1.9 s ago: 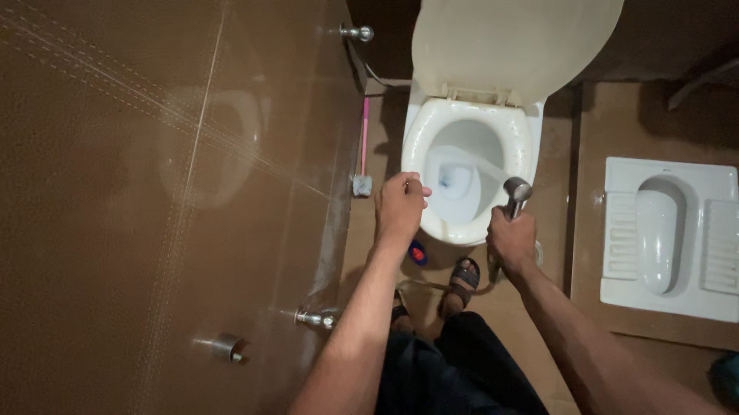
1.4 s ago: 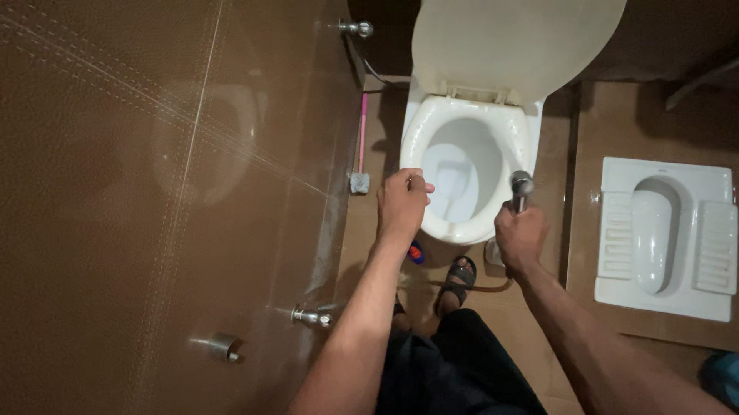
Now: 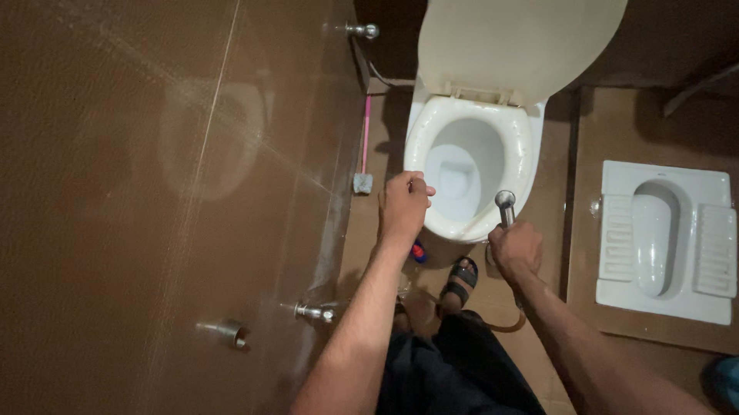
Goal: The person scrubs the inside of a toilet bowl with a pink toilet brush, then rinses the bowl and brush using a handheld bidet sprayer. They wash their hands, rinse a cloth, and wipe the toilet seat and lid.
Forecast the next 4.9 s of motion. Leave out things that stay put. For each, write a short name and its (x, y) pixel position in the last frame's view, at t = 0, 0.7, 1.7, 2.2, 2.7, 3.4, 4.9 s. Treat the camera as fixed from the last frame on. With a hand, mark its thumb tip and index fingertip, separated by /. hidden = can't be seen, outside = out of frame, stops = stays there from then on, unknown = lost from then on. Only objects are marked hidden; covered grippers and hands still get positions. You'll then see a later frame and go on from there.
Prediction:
chrome handheld bidet sprayer: (508, 221) (517, 210) (520, 208) (426, 194) (329, 228) (284, 239) (298, 291)
left hand: (418, 179)/(425, 175) (418, 180)/(425, 176) (418, 178)/(425, 173) (361, 203)/(365, 194) (279, 250)/(282, 245) (267, 255)/(263, 255) (363, 252)/(370, 247)
right hand: (500, 231)/(503, 242) (494, 211)/(500, 225) (494, 206)/(497, 220) (414, 203)/(418, 206) (319, 252)/(329, 237) (288, 246)/(294, 240) (397, 242)/(397, 227)

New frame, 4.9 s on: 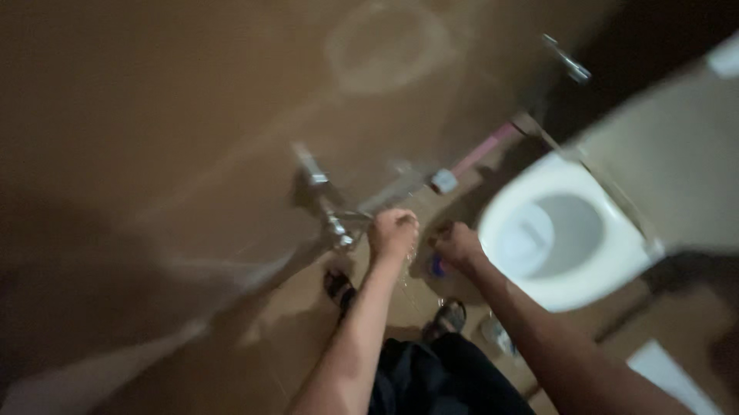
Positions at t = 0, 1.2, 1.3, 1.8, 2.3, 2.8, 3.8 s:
left hand: (409, 221)/(416, 223) (614, 265)/(607, 275) (616, 270)/(608, 280) (621, 271)/(613, 283) (619, 293)/(607, 302) (583, 310)/(585, 308) (614, 293)/(622, 302)
right hand: (431, 241)/(439, 230) (600, 320)/(582, 314) (604, 321)/(586, 316) (592, 325)/(577, 321) (624, 322)/(596, 318) (684, 408)/(637, 383) (655, 357)/(626, 331)

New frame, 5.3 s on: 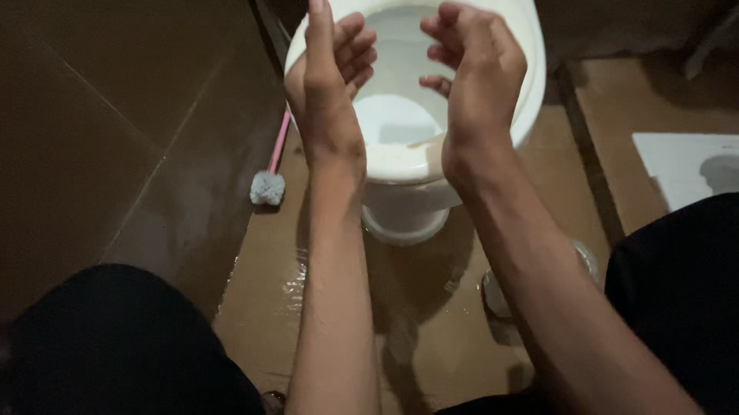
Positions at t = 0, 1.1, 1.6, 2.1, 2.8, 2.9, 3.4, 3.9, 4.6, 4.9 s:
blue and pink cloth: outside outside outside (590, 261) (604, 266) (615, 259) (485, 205) (278, 269) (155, 292) (138, 276)
left hand: (310, 2)/(356, 18) (515, 112)/(527, 125) (537, 171)/(543, 188) (523, 174)/(529, 192) (518, 173)/(527, 191) (519, 170)/(526, 187) (452, 182)/(463, 182) (225, 282)/(252, 269) (66, 327)/(100, 301) outside/(61, 294)
right hand: (466, 16)/(439, 19) (571, 161)/(551, 161) (563, 242)/(561, 236) (536, 254)/(535, 244) (545, 235)/(555, 230) (554, 219)/(566, 217) (497, 174)/(494, 193) (261, 285)/(278, 273) outside/(30, 298) outside

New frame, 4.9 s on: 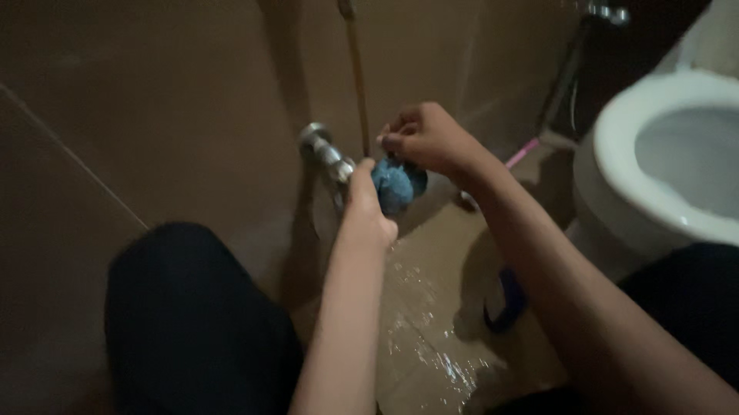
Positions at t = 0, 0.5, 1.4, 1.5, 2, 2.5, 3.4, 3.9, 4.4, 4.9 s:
chrome handheld bidet sprayer: (345, 7) (345, 7) outside outside outside (483, 95) (466, 144) (466, 143) (453, 140) (426, 50)
blue and pink cloth: (398, 183) (377, 82) outside outside (338, 24) (407, 124) (408, 155) (415, 171) (403, 167) (375, 105)
left hand: (367, 156)/(383, 162) (342, 49)/(338, 75) outside outside outside (393, 120)/(400, 119) (367, 142)/(395, 136) (391, 145)/(399, 149) (383, 160)/(388, 163) (378, 107)/(374, 100)
right hand: (382, 141)/(384, 137) (351, 10)/(368, 5) outside outside outside (442, 58)/(461, 109) (463, 149)/(475, 168) (466, 156)/(469, 175) (449, 152)/(458, 168) (401, 25)/(410, 58)

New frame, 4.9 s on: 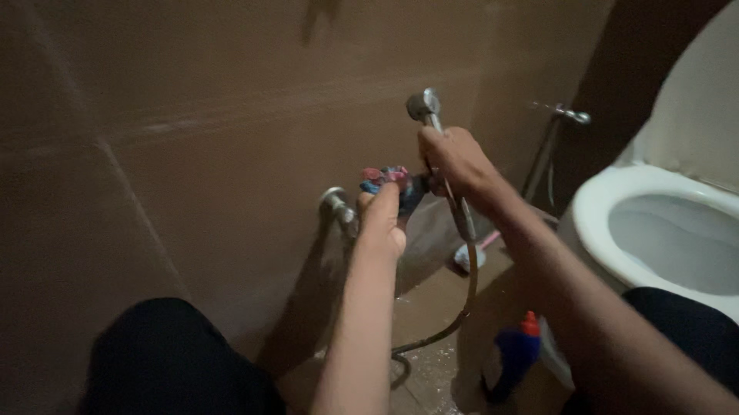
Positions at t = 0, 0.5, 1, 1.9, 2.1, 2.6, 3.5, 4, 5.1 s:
chrome handheld bidet sprayer: (441, 156) (389, 102) (376, 37) outside outside outside (380, 31) hidden hidden
blue and pink cloth: (393, 188) (354, 142) (340, 101) (344, 101) (345, 103) (345, 106) (407, 151) (499, 287) (592, 367)
left hand: (395, 189)/(391, 183) (368, 132)/(364, 126) (351, 102)/(338, 71) (356, 105)/(350, 91) (355, 110)/(350, 96) (356, 113)/(354, 100) (377, 128)/(398, 130) (490, 256)/(482, 256) (568, 327)/(579, 340)
right hand: (423, 139)/(429, 162) (374, 54)/(389, 71) outside/(372, 4) outside outside outside (432, 73)/(425, 102) (486, 248)/(473, 262) (605, 369)/(597, 363)

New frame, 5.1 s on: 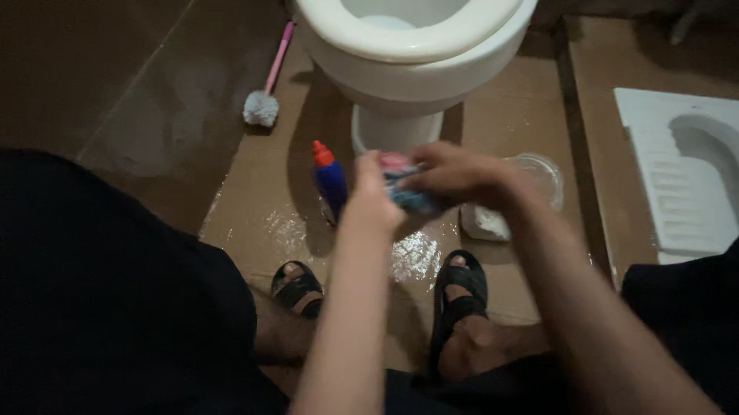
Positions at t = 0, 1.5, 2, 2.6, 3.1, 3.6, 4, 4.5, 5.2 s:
blue and pink cloth: (404, 184) hidden (519, 217) (574, 118) (520, 121) (507, 129) (479, 133) (464, 108) (352, 92)
left hand: (375, 156)/(390, 163) (485, 142)/(496, 164) (485, 135)/(495, 156) (514, 116)/(524, 132) (486, 102)/(511, 95) (487, 118)/(500, 128) (461, 122)/(471, 117) (459, 102)/(455, 103) (324, 90)/(349, 77)
right hand: (405, 185)/(405, 180) (523, 188)/(533, 190) (526, 194)/(535, 196) (593, 86)/(588, 109) (547, 95)/(531, 108) (510, 113)/(488, 128) (501, 89)/(474, 114) (469, 92)/(448, 110) (378, 99)/(357, 105)

